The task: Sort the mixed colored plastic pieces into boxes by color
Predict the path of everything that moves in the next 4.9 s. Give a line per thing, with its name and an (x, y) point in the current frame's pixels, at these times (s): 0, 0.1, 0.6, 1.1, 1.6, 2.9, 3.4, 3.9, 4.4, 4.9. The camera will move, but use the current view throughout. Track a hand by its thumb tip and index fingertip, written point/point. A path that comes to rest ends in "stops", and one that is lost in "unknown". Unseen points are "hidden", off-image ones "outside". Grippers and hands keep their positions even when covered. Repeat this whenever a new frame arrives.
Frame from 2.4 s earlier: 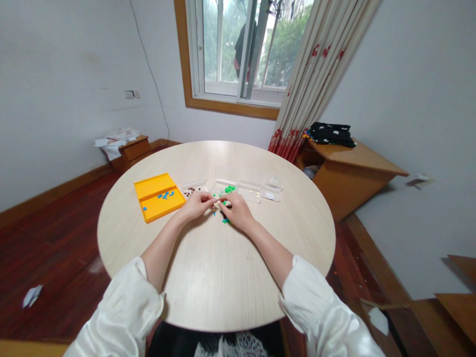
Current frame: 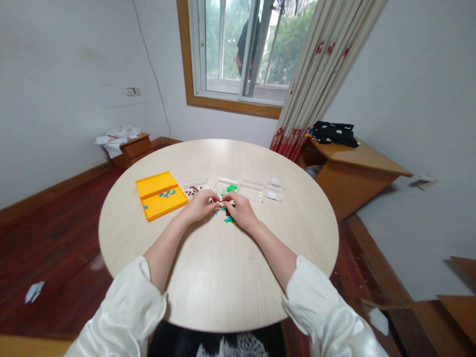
small brown plastic piece: (221, 201) (220, 200) (215, 196) (199, 188) (197, 188) hidden hidden hidden hidden hidden
left hand: (219, 204)/(219, 203) (219, 203)/(219, 203) (214, 197)/(215, 199) (199, 189)/(200, 191) (197, 190)/(197, 193) (217, 197)/(216, 200) (220, 203)/(220, 204) stops

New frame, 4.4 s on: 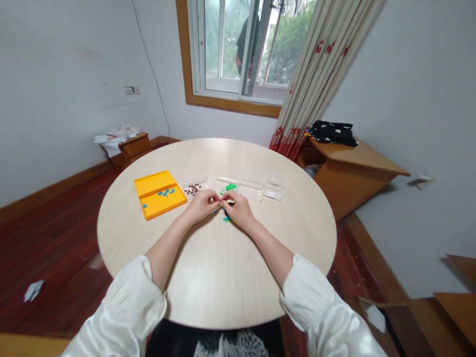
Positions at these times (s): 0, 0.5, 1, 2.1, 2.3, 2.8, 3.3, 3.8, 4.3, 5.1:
small brown plastic piece: (221, 200) (221, 202) (219, 199) (192, 187) (192, 187) (192, 186) hidden hidden hidden hidden
left hand: (219, 203)/(219, 205) (218, 203)/(219, 204) (218, 200)/(219, 202) (191, 188)/(192, 188) (191, 188)/(192, 188) (192, 187)/(192, 186) (206, 191)/(208, 191) (217, 200)/(218, 197) (222, 203)/(222, 206) (221, 201)/(221, 204)
right hand: (223, 202)/(221, 202) (223, 203)/(220, 203) (223, 202)/(219, 202) (232, 204)/(227, 206) (231, 206)/(228, 207) (230, 205)/(228, 207) (230, 202)/(227, 203) (227, 201)/(224, 202) (224, 203)/(221, 202) (223, 200)/(219, 193)

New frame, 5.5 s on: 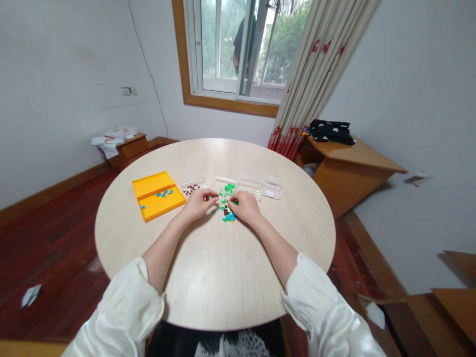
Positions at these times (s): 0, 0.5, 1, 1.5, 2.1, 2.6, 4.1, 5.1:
right hand: (229, 201)/(230, 204) (228, 202)/(227, 205) (228, 202)/(227, 204) (229, 202)/(228, 204) (228, 197)/(225, 196) (227, 198)/(224, 196) (225, 199)/(222, 195) (221, 202)/(213, 199)

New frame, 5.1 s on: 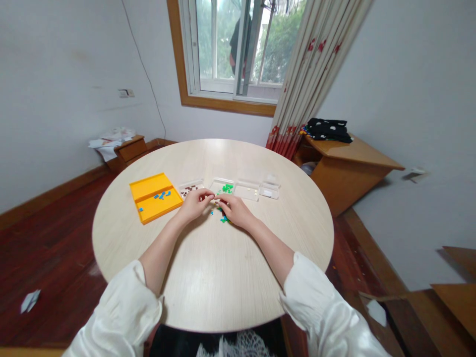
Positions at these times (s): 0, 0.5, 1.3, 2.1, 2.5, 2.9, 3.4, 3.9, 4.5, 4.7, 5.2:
small brown plastic piece: (214, 195) (213, 195) (214, 196) (212, 194) (211, 194) (208, 191) (186, 183) (185, 183) hidden hidden hidden
small brown plastic piece: hidden hidden hidden hidden (221, 192) (221, 192) (221, 192) (221, 193) (217, 197) (214, 199) (198, 186)
left hand: (213, 197)/(215, 199) (215, 198)/(214, 199) (213, 197)/(215, 198) (213, 195)/(212, 198) (211, 193)/(209, 200) (209, 191)/(208, 202) (186, 179)/(188, 192) (186, 180)/(188, 192) (217, 197)/(214, 200) (220, 201)/(217, 206) (197, 184)/(197, 193)
right hand: (219, 203)/(211, 200) (220, 204)/(212, 199) (221, 201)/(215, 195) (223, 200)/(218, 193) (224, 197)/(218, 192) (225, 196)/(218, 191) (225, 197)/(218, 192) (225, 197)/(218, 192) (221, 202)/(216, 191) (218, 203)/(214, 193) (226, 201)/(220, 197)

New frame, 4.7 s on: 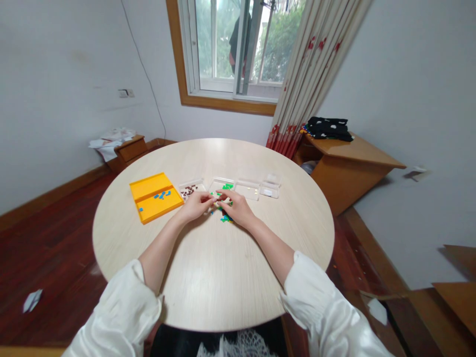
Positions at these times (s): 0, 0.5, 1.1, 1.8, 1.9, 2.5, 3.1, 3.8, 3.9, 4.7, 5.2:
small brown plastic piece: (214, 198) (198, 185) (183, 181) hidden hidden hidden hidden hidden hidden hidden hidden
small brown plastic piece: hidden hidden hidden hidden (221, 201) (220, 194) (218, 197) (211, 190) (207, 185) hidden hidden
left hand: (220, 200)/(217, 206) (196, 184)/(196, 193) (182, 175)/(183, 184) (182, 173)/(183, 184) (182, 174)/(183, 184) (214, 192)/(213, 196) (217, 198)/(221, 199) (211, 189)/(211, 190) (205, 185)/(206, 185) (175, 180)/(184, 177) (182, 179)/(190, 177)
right hand: (218, 203)/(214, 193) (226, 200)/(219, 196) (222, 207)/(220, 207) (224, 206)/(219, 204) (224, 204)/(219, 203) (225, 198)/(218, 190) (222, 200)/(216, 187) (225, 200)/(217, 189) (226, 202)/(218, 200) (223, 213)/(220, 215) (222, 209)/(218, 213)

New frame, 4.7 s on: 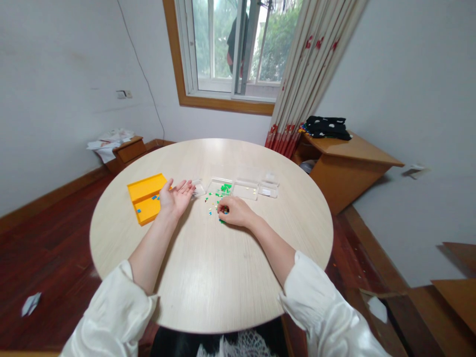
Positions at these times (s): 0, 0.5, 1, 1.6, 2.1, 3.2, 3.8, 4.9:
small brown plastic piece: hidden hidden (216, 208) (219, 197) (208, 191) (195, 186) (189, 188) hidden
left hand: (173, 180)/(182, 177) (180, 179)/(187, 177) (184, 181)/(187, 181) (203, 188)/(203, 190) (209, 192)/(207, 192) (194, 184)/(191, 184) (186, 186)/(184, 184) (191, 185)/(189, 184)
right hand: (222, 213)/(218, 215) (221, 209)/(217, 213) (218, 210)/(217, 213) (219, 199)/(218, 200) (217, 203)/(213, 193) (227, 197)/(219, 197) (225, 204)/(223, 206) (223, 206)/(220, 208)

